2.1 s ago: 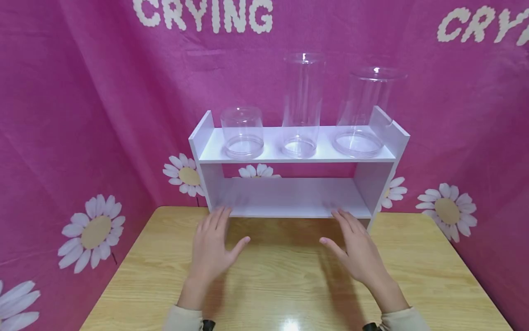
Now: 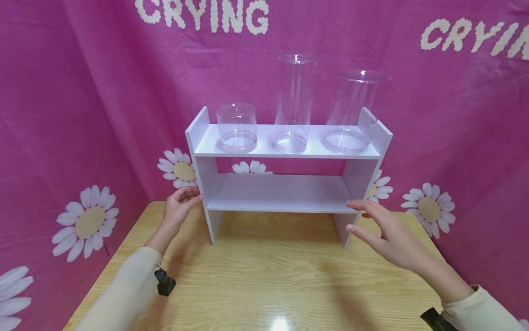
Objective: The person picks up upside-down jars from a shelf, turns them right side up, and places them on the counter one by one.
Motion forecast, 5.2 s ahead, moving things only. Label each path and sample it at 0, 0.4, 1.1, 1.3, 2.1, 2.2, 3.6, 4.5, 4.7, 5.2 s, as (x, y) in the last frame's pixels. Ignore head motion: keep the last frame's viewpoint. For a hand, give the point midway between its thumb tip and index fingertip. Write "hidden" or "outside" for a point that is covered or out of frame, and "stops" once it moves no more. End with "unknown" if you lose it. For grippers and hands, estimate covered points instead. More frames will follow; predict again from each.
large wide clear plastic jar: (355, 112) (355, 112) (355, 112) (355, 112) (355, 112) (355, 112) (360, 121) (357, 149) (350, 165) (325, 189)
left hand: (208, 192) (209, 190) (209, 189) (208, 189) (207, 188) (208, 188) (208, 189) (207, 207) (215, 212) (237, 213)
right hand: (346, 215) (359, 199) (377, 148) (380, 127) (378, 77) (376, 77) (369, 92) (370, 128) (359, 144) (336, 172)

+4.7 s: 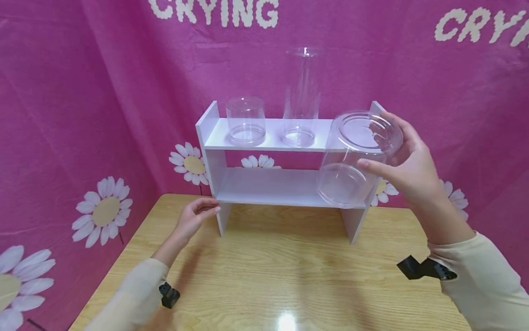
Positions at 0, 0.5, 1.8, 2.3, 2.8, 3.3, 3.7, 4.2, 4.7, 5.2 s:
large wide clear plastic jar: (357, 159) (332, 184) (291, 216) (287, 221) (281, 214) (282, 224) (286, 227) (293, 233) (309, 241) (325, 248)
left hand: (224, 204) (244, 206) (277, 226) (275, 232) (267, 223) (269, 224) (273, 224) (260, 215) (224, 193) (215, 182)
right hand: (367, 138) (343, 166) (304, 192) (303, 196) (304, 202) (291, 222) (294, 225) (305, 228) (322, 239) (335, 251)

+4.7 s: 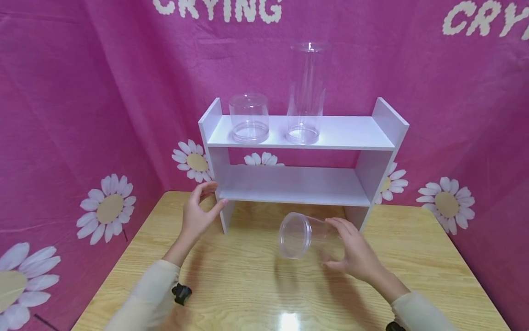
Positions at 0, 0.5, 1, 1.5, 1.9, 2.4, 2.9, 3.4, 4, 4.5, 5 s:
large wide clear plastic jar: (312, 239) (328, 247) (340, 252) (346, 252) stops
left hand: (227, 190) (218, 180) stops
right hand: (326, 237) (339, 249) (347, 253) (350, 255) (351, 256) (365, 235) (358, 201) (335, 143) (327, 64) (309, 57) (311, 56)

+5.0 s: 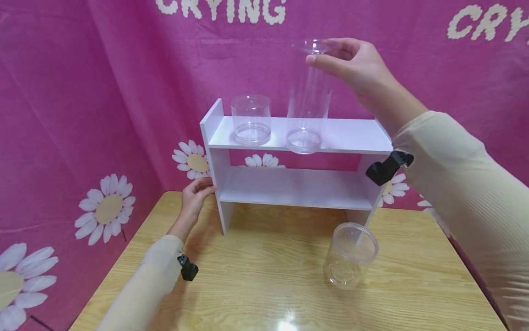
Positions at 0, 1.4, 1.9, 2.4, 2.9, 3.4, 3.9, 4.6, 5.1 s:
tall narrow clear plastic jar: (309, 97) (310, 204) (297, 210) (292, 212) (287, 214) (284, 225) (281, 217) (281, 237) (287, 251)
left hand: (221, 182) (255, 211) (285, 228) (283, 231) (269, 225) (268, 227) (258, 201) (275, 218) (287, 233)
right hand: (315, 58) (321, 173) (316, 180) (315, 181) (304, 202) (302, 217) (297, 226) (299, 238) (331, 214)

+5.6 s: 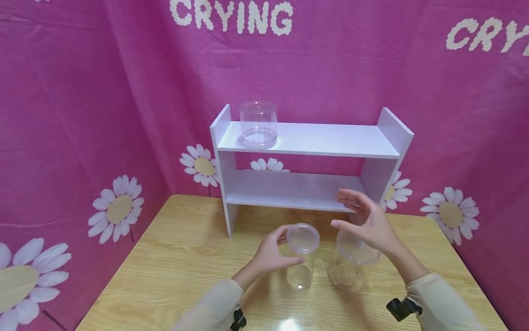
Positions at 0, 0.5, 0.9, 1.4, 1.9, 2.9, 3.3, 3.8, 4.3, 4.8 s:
tall narrow clear plastic jar: (302, 256) (304, 254) (304, 253) (304, 253) (306, 252) (312, 252) stops
left hand: (303, 239) (306, 238) (308, 238) (308, 238) (310, 236) (270, 195) (253, 144) (255, 114) (256, 113) (262, 111)
right hand: (337, 205) (374, 188) (391, 182) (388, 181) (386, 184) stops

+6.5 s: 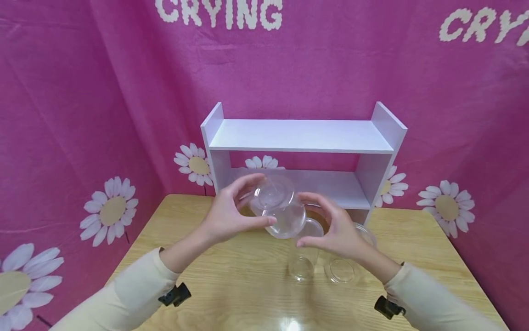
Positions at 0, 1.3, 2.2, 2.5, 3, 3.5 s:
short clear plastic jar: (279, 207) (289, 228) (280, 217) (283, 218) (281, 226) (268, 234)
left hand: (271, 193) (287, 216) (276, 218) (278, 220) (280, 226) (268, 233)
right hand: (300, 216) (291, 223) (293, 210) (293, 212) (291, 218) (318, 215)

